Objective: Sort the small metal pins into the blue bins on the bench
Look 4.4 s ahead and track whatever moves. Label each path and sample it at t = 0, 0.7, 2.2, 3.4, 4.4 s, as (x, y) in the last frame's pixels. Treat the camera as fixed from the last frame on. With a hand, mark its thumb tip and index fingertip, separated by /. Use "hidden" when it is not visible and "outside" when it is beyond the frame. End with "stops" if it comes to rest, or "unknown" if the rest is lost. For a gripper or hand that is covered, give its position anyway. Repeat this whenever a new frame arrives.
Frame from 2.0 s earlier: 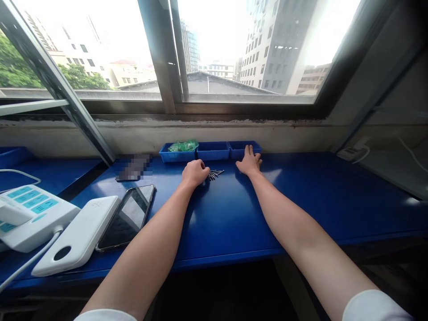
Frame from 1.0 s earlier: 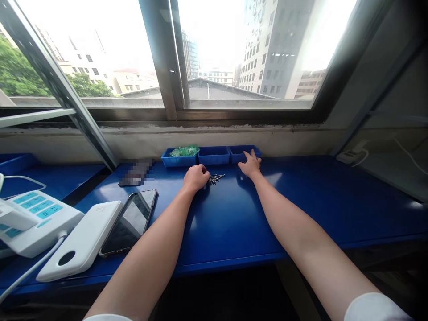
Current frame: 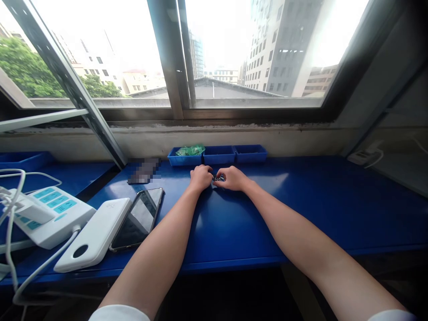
left hand: (207, 175)/(213, 171) (209, 177)/(216, 175) (210, 176)/(217, 175) (221, 169)/(222, 168) (220, 170)/(223, 168)
right hand: (215, 184)/(219, 179) (219, 177)/(218, 179) (220, 180)/(217, 181) (225, 162)/(225, 166) (227, 162)/(229, 171)

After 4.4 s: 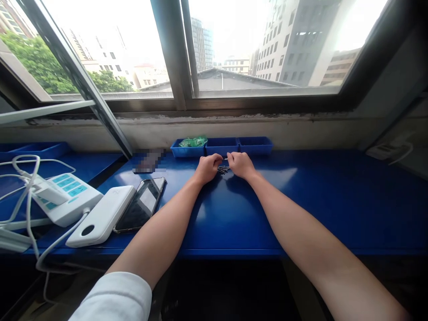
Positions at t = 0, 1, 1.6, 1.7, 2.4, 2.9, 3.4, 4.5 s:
left hand: (220, 161)/(224, 160) (214, 160)/(219, 159) (208, 158)/(208, 154) (207, 160)/(207, 159) (205, 165)/(207, 164) (206, 166)/(207, 164) (206, 166)/(208, 165) (209, 166)/(208, 168)
right hand: (228, 154)/(230, 163) (225, 163)/(221, 155) (247, 154)/(250, 138) (249, 154)/(255, 138) (249, 155)/(257, 143) (251, 155)/(258, 143) (241, 152)/(240, 139) (239, 149)/(237, 144)

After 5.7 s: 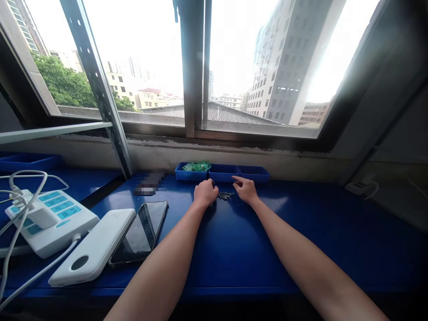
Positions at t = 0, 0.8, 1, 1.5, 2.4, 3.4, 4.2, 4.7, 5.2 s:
left hand: (215, 187)/(215, 186) (224, 186)/(225, 187) (225, 186)/(225, 187) (225, 186)/(225, 187) (219, 187)/(219, 186) (217, 189)/(216, 186) (217, 189)/(216, 188) (216, 187)/(216, 185) (217, 193)/(214, 196)
right hand: (236, 183)/(231, 176) (231, 189)/(225, 182) (230, 187)/(227, 186) (229, 189)/(227, 186) (234, 187)/(232, 177) (237, 188)/(237, 172) (235, 188)/(239, 168) (236, 186)/(233, 180) (234, 194)/(230, 193)

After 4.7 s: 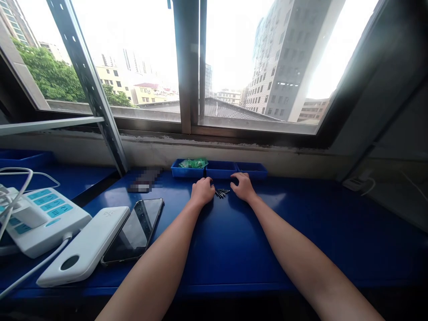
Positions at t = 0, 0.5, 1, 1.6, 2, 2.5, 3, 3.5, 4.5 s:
left hand: (212, 185)/(212, 182) (213, 191)/(210, 194) (212, 193)/(210, 194) (220, 185)/(222, 186) (219, 184)/(221, 185) (215, 184)/(216, 181) (212, 192)/(218, 188) (213, 191)/(219, 188) (215, 192)/(214, 192)
right hand: (232, 184)/(230, 177) (231, 192)/(226, 190) (230, 190)/(226, 187) (228, 182)/(226, 187) (227, 186)/(224, 182) (251, 174)/(251, 165) (226, 193)/(224, 186) (225, 195)/(221, 192) (224, 195)/(219, 194)

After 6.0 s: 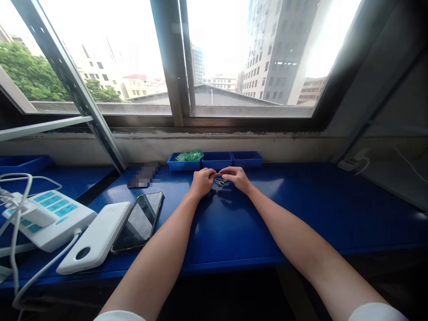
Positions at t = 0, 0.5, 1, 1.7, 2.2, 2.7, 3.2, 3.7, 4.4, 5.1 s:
small metal pin: (218, 173) (220, 175) (228, 166) hidden hidden hidden hidden hidden hidden hidden
left hand: (217, 174)/(218, 176) (217, 174)/(219, 176) (215, 173)/(212, 168) (211, 179)/(215, 175) (214, 180)/(219, 178) (212, 179)/(218, 174) (216, 174)/(219, 172) (219, 175)/(221, 173) (216, 174)/(218, 175) (227, 187)/(222, 175)
right hand: (223, 177)/(220, 174) (225, 176)/(221, 173) (231, 170)/(228, 166) (238, 172)/(244, 157) (222, 183)/(221, 184) (221, 178)/(222, 180) (222, 172)/(223, 178) (222, 167)/(228, 181) (223, 172)/(220, 173) (242, 167)/(244, 155)

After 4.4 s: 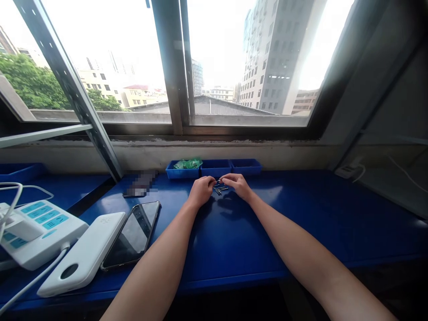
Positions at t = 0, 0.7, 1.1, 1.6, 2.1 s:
left hand: (215, 182)/(217, 183) (226, 195)/(221, 183) (226, 196)/(220, 182) (226, 195)/(216, 183) (225, 201)/(216, 182)
right hand: (222, 181)/(220, 181) (241, 175)/(244, 163) (239, 177)/(241, 164) (239, 177)/(241, 164) (221, 191)/(220, 193)

